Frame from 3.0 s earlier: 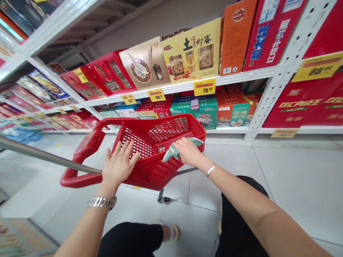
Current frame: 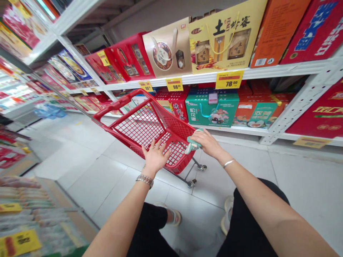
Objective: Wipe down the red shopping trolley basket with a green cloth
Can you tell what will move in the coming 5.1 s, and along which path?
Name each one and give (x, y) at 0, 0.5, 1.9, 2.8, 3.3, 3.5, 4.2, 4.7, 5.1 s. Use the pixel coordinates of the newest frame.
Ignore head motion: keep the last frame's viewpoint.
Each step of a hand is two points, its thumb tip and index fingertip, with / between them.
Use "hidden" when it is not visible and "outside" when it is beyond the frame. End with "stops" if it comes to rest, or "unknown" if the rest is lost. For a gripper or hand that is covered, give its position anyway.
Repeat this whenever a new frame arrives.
red shopping trolley: (158, 136) (158, 139) (166, 141) (173, 136) (179, 137) (181, 136) (179, 135) (174, 136) (165, 134)
green cloth: (194, 143) (188, 155) (193, 145) (175, 157) (236, 113) (226, 117) (196, 139) (197, 132) (195, 131)
left hand: (154, 150)/(151, 145) (149, 156)/(147, 149) (164, 170)/(164, 161) (141, 160)/(143, 154) (141, 155)/(144, 150) (144, 155)/(146, 150) (137, 154)/(141, 151) (128, 146)/(131, 144) (153, 127)/(157, 127)
right hand: (183, 144)/(172, 141) (176, 151)/(169, 153) (182, 143)/(169, 143) (160, 160)/(152, 159) (222, 121)/(211, 109) (203, 128)/(196, 118) (180, 143)/(172, 140) (181, 137)/(174, 134) (179, 136)/(168, 133)

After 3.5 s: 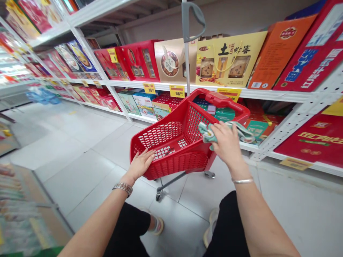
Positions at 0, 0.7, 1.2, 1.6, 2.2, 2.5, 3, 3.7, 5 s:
red shopping trolley: (176, 143) (174, 142) (169, 143) (161, 139) (158, 141) (155, 144) (154, 147) (155, 142) (152, 148)
green cloth: (220, 131) (190, 147) (192, 141) (190, 139) (192, 138) (183, 148) (190, 143) (159, 168) (198, 130)
left hand: (137, 157)/(140, 152) (130, 155)/(134, 153) (123, 146)/(125, 145) (150, 131)/(154, 131) (145, 137)/(154, 138) (141, 142)/(150, 144) (136, 150)/(147, 151) (114, 157)/(126, 144) (116, 199)/(128, 172)
right hand: (197, 139)/(192, 128) (174, 150)/(166, 145) (176, 144)/(170, 140) (174, 142)/(165, 138) (171, 146)/(160, 139) (166, 153)/(155, 148) (182, 142)/(174, 137) (152, 168)/(136, 162) (184, 131)/(181, 127)

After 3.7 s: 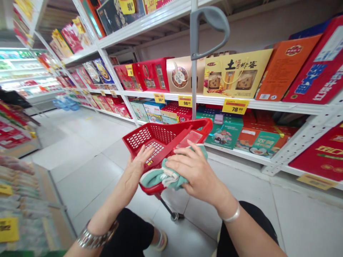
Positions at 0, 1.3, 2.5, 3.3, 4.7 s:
red shopping trolley: (163, 150) (161, 155) (166, 143) (174, 141) (168, 150)
green cloth: (169, 176) (207, 139) (169, 176) (171, 157) (157, 166)
left hand: (126, 162)/(137, 151) (126, 204)/(139, 177) (135, 160)/(144, 144) (134, 161)/(136, 147) (112, 159)/(112, 153)
right hand: (162, 175)/(147, 169) (193, 140)/(190, 136) (162, 172)/(149, 169) (152, 160)/(147, 145) (133, 171)/(126, 157)

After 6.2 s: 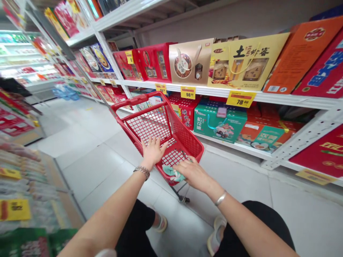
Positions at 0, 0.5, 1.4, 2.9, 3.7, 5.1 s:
red shopping trolley: (163, 141) (163, 140) (161, 143) (171, 140) (179, 137) (179, 140)
green cloth: (173, 173) (187, 163) (183, 164) (169, 174) (162, 183) (161, 183)
left hand: (151, 144)/(146, 138) (148, 144)/(145, 140) (143, 150)/(139, 146) (142, 165)/(141, 154) (145, 159)/(142, 150) (144, 155)/(143, 149)
right hand: (168, 174)/(157, 171) (165, 169)/(160, 170) (171, 165)/(167, 166) (162, 168)/(153, 173) (142, 196)/(138, 185) (145, 182)/(140, 178)

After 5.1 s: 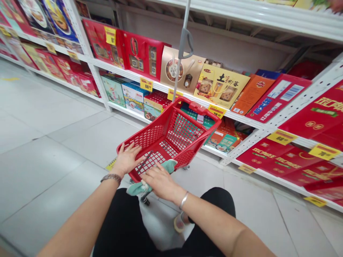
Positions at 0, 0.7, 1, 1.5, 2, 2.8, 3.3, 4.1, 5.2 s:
red shopping trolley: (163, 143) (172, 146) (179, 148) (186, 147) (192, 144) (184, 147) (182, 145) (186, 145) (185, 145)
green cloth: (147, 182) (197, 152) (204, 154) (198, 168) (211, 158) (219, 145) (228, 124) (211, 153) (199, 157)
left hand: (129, 156)/(126, 150) (143, 162)/(141, 157) (153, 165)/(149, 159) (158, 160)/(153, 155) (176, 159)/(170, 156) (157, 161)/(153, 157) (157, 160)/(154, 156) (162, 158)/(158, 157) (161, 160)/(157, 158)
right hand: (132, 183)/(126, 179) (184, 147)/(176, 146) (187, 154)/(180, 152) (183, 166)/(175, 163) (196, 158)/(187, 155) (203, 140)/(196, 139) (209, 130)/(202, 126) (198, 144)/(188, 138) (185, 165)/(176, 154)

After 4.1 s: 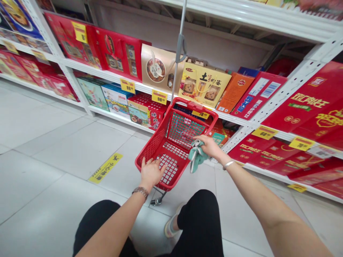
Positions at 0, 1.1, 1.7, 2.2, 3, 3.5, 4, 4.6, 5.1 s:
red shopping trolley: (173, 148) (172, 148) (171, 149) (168, 148) (165, 151) (153, 154) (148, 153) (146, 151) (135, 149)
green cloth: (197, 154) (186, 159) (188, 160) (198, 137) (181, 159) (179, 150) (170, 158) (191, 139) (168, 165)
left hand: (149, 164)/(145, 162) (147, 166)/(143, 164) (145, 172)/(144, 167) (142, 170)/(140, 166) (137, 173)/(137, 167) (117, 166)/(114, 159) (108, 175)/(111, 169) (98, 165)/(101, 159) (138, 152)/(139, 144)
right hand: (185, 146)/(175, 140) (173, 169)/(163, 158) (176, 157)/(171, 157) (185, 137)/(182, 136) (170, 154)/(166, 155) (167, 145)/(164, 146) (159, 152)/(155, 154) (183, 139)/(177, 138) (167, 166)/(153, 162)

